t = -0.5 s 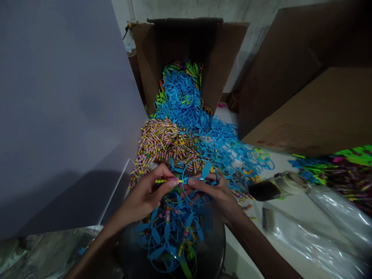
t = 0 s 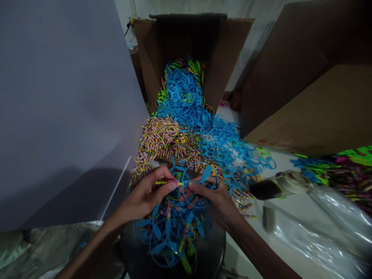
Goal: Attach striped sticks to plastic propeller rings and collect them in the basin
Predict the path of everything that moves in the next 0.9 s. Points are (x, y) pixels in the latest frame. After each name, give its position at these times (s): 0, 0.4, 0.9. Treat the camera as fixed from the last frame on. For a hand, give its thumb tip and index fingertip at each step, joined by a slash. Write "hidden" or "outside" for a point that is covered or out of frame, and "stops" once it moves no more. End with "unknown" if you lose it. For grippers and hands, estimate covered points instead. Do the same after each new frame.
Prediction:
blue propeller ring: (199, 184) (202, 190) (197, 194)
striped stick: (169, 184) (169, 189) (169, 192)
left hand: (177, 182)/(174, 186) (175, 186)/(171, 194) (176, 192)/(173, 194)
right hand: (188, 183)/(188, 185) (187, 192)/(188, 192) (184, 192)/(185, 193)

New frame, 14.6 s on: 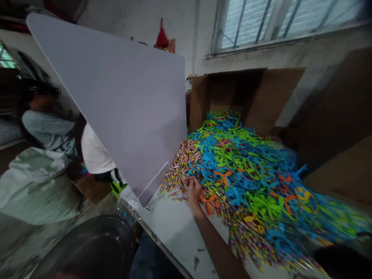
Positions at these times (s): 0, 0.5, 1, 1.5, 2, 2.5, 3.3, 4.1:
orange propeller ring: (208, 203) (208, 203) (208, 203) (221, 189) (224, 200) (223, 194) (224, 205) (225, 226)
striped stick: hidden hidden hidden hidden (211, 178) (201, 174) (201, 183) (203, 194)
right hand: (188, 174)/(187, 176) (209, 189)/(202, 190) (220, 201)/(216, 198) (223, 184)/(223, 184) (224, 181)/(223, 183) (217, 181)/(217, 181) (213, 190)/(214, 192) (211, 200)/(211, 206)

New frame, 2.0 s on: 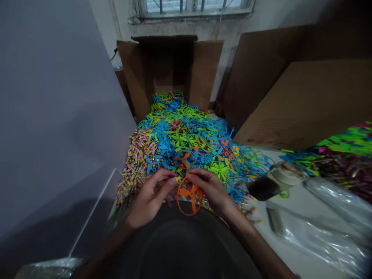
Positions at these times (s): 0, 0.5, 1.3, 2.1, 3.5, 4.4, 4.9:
orange propeller ring: (190, 196) (186, 186) (188, 198) (193, 220) (194, 223) (182, 247) (182, 247)
striped stick: (171, 180) (158, 176) (158, 192) (165, 208) (162, 211) (152, 239) (152, 239)
left hand: (175, 179)/(176, 178) (167, 176)/(168, 176) (166, 198)/(169, 190) (172, 212)/(172, 212) (171, 212)/(165, 219) (156, 183)/(157, 181) (149, 171)/(147, 173)
right hand: (186, 176)/(185, 176) (179, 180)/(179, 178) (177, 195)/(179, 197) (178, 214)/(179, 220) (179, 218)/(182, 224) (183, 169)/(181, 150) (191, 146)/(187, 144)

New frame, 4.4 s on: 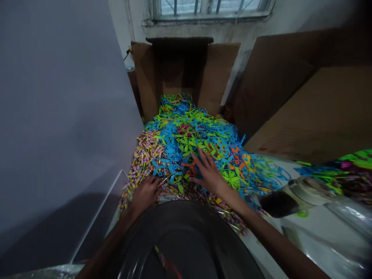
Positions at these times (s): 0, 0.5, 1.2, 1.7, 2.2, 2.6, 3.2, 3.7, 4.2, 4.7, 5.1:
orange propeller ring: (192, 167) (196, 160) (196, 183) (189, 205) (207, 178) (212, 182) (223, 189) (222, 190) (196, 258) stops
striped stick: hidden (149, 177) (160, 187) (164, 172) (188, 208) (188, 213) (190, 213) (193, 213) (172, 249) stops
left hand: (162, 187)/(163, 185) (156, 174)/(154, 176) (174, 182)/(167, 193) (171, 175)/(166, 187) (189, 217)/(197, 211) (190, 219)/(198, 211) (192, 219)/(199, 208) (190, 219)/(199, 207) (149, 184)/(152, 186) (153, 188)/(154, 189) (153, 173)/(152, 174)
right hand: (192, 174)/(191, 154) (203, 151)/(198, 149) (196, 181)/(195, 179) (185, 202)/(177, 208) (204, 173)/(186, 171) (208, 177)/(185, 181) (211, 185)/(191, 184) (207, 187)/(188, 185) (213, 175)/(210, 166) (209, 144)/(209, 147) (214, 144)/(213, 148)

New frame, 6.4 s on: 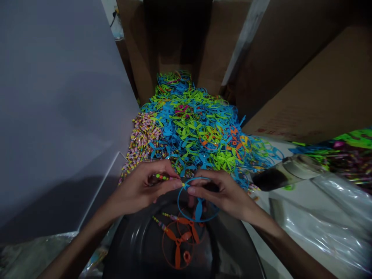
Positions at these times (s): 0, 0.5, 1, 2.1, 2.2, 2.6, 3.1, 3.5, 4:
blue propeller ring: (199, 199) (195, 204) (197, 215) hidden hidden hidden hidden hidden hidden
striped stick: (169, 180) (169, 187) (169, 195) hidden hidden hidden hidden hidden hidden
blue propeller ring: hidden hidden hidden hidden hidden (193, 158) (205, 166) (187, 171) (198, 161)
striped stick: hidden hidden hidden hidden hidden hidden (158, 161) (183, 172) (164, 168)
left hand: (182, 181)/(179, 186) (180, 189)/(174, 195) (179, 201)/(177, 202) (146, 171)/(149, 169) (146, 172)/(150, 171) (151, 171)/(152, 171) (167, 163)/(164, 162) (181, 176)/(184, 171) (167, 171)/(171, 161)
right hand: (189, 188)/(189, 197) (188, 200)/(189, 206) (188, 210)/(191, 216) (205, 155)/(200, 150) (202, 155)/(198, 151) (187, 158)/(188, 154) (194, 152)/(188, 150) (190, 160)/(189, 156) (194, 159)/(192, 157)

